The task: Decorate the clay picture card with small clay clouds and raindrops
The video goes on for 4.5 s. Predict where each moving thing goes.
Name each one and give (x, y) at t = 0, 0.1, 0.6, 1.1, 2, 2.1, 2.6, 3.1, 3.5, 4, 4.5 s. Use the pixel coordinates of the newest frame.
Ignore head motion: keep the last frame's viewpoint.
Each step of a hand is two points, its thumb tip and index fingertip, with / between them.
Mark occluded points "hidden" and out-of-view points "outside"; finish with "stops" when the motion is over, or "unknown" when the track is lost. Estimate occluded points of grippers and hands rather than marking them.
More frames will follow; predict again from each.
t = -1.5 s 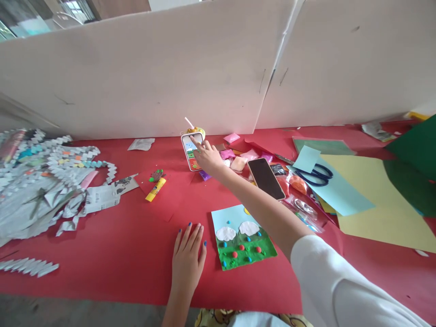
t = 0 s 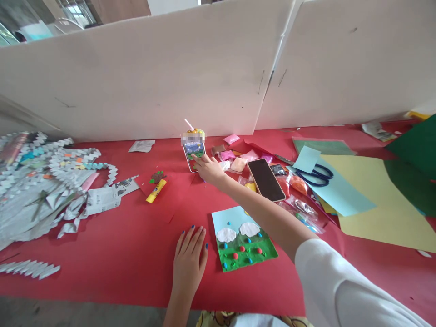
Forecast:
left hand: (201, 246)/(207, 228) (201, 246)/(207, 228) (202, 247)/(209, 232) (202, 247)/(208, 233) (205, 249)/(214, 237) (206, 249)/(214, 236) (203, 246)/(209, 231) (201, 246)/(206, 232) (201, 243)/(207, 230) (202, 244)/(208, 230) (202, 237)/(206, 237)
right hand: (200, 167)/(196, 168) (201, 170)/(196, 170) (202, 178)/(200, 177) (203, 177)/(199, 175) (204, 178)/(201, 176) (203, 178)/(200, 177) (202, 175)/(198, 173) (198, 174)/(195, 171) (206, 196)/(204, 196) (215, 201)/(208, 198) (225, 197)/(215, 193)

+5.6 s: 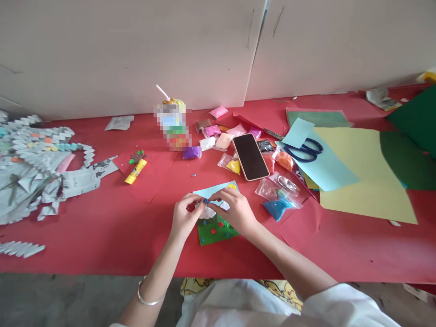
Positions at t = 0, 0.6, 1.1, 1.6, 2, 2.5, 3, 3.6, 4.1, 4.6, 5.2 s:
small blue clay raindrop: (206, 201) (200, 201) (195, 197) stops
small blue clay raindrop: (194, 175) (194, 175) (194, 175) (194, 175) (194, 175) (194, 175) (194, 175) (194, 175) (195, 175) (197, 179) (234, 197)
left hand: (205, 199)/(206, 202) (197, 202)/(200, 197) (188, 204)/(192, 201) (190, 206)/(195, 197) (195, 207)/(198, 196) (193, 206)/(196, 195) (193, 206)/(196, 195) (193, 207)/(198, 195) (193, 205)/(195, 195) (183, 193)/(184, 185) (236, 208)/(242, 197)
right hand: (208, 203)/(210, 202) (209, 200)/(208, 201) (199, 193)/(203, 198) (204, 194)/(205, 197) (209, 201)/(205, 201) (208, 202)/(202, 198) (208, 200)/(201, 194) (207, 200)/(202, 196) (202, 178)/(198, 177) (198, 181)/(196, 181) (246, 162)/(222, 155)

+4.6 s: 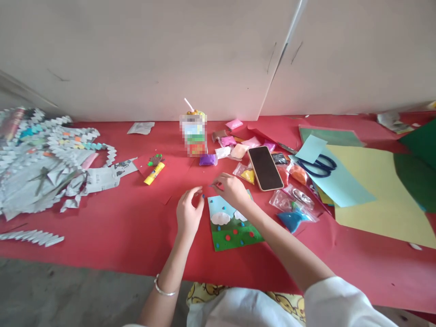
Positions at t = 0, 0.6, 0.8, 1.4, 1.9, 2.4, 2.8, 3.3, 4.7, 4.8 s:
small blue clay raindrop: (214, 184) (253, 203) (255, 200) (260, 199) (247, 193) (240, 197) (240, 197) (238, 196) (224, 200) (224, 200)
left hand: (201, 196)/(202, 188) (256, 214)/(261, 204) (264, 223)/(266, 202) (264, 216)/(272, 200) (243, 195)/(246, 188) (237, 197)/(240, 195) (235, 197)/(237, 196) (233, 196)/(235, 192) (219, 208)/(224, 199) (220, 207)/(224, 199)
right hand: (215, 186)/(212, 186) (265, 170)/(241, 163) (277, 171)/(248, 159) (287, 172)/(260, 155) (258, 171)/(240, 173) (242, 196)/(239, 197) (241, 197)/(239, 199) (241, 198)/(239, 197) (229, 200)/(224, 202) (230, 200)/(225, 202)

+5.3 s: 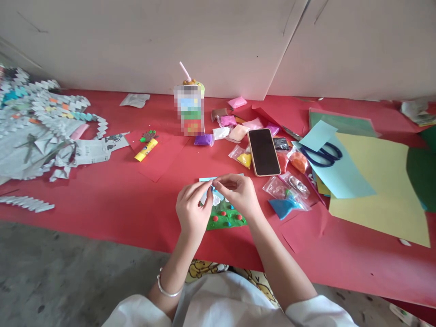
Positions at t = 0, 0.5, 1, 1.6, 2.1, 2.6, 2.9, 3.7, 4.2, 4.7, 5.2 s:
right hand: (211, 184)/(213, 184) (216, 181)/(213, 186) (222, 190)/(213, 184) stops

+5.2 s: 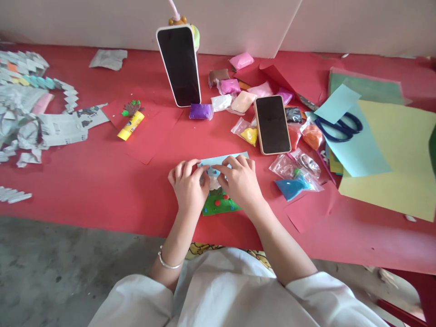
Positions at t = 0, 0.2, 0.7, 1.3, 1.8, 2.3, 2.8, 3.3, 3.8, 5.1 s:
bag of blue clay: (291, 187) (291, 187) (291, 187) (291, 187) (291, 187) (291, 187) (291, 187) (291, 187) (290, 184) (239, 164)
left hand: (203, 174)/(209, 168) (203, 174)/(208, 168) (204, 175)/(210, 168) (209, 178)/(211, 169) (203, 177)/(206, 169) (185, 117)/(181, 95) (181, 110)/(180, 105) (177, 107)/(179, 100) (179, 125)/(186, 116) (225, 162)/(243, 149)
right hand: (221, 172)/(213, 168) (218, 172)/(211, 169) (226, 168)/(216, 164) (242, 157)/(231, 150) (246, 156)/(234, 148) (237, 154)/(224, 150) (237, 149)/(227, 146) (238, 148)/(227, 143) (284, 178)/(289, 173) (247, 155)/(245, 158)

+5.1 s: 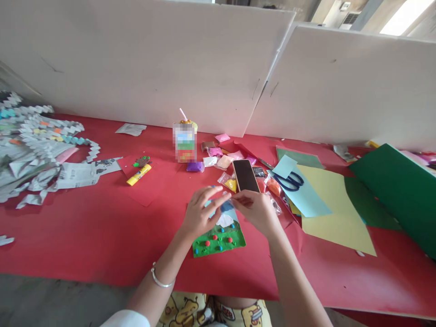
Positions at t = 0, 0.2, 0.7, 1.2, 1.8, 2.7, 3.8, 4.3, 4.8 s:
bag of blue clay: (227, 205) (219, 196) (220, 189) (220, 191) (222, 199) (220, 189) stops
left hand: (217, 204)/(229, 194) (218, 200)/(219, 198) (218, 197)/(219, 193) (219, 198)/(221, 197) (217, 197)/(216, 198) (226, 201)/(234, 199) (240, 223)/(256, 204) (240, 228)/(256, 198) (243, 229)/(254, 200)
right hand: (232, 199)/(231, 201) (226, 195)/(224, 197) (225, 195)/(222, 197) (227, 195)/(221, 194) (219, 201)/(217, 188) (249, 180)/(229, 167) (274, 182)/(255, 165) (278, 185)/(260, 167) (281, 186)/(264, 167)

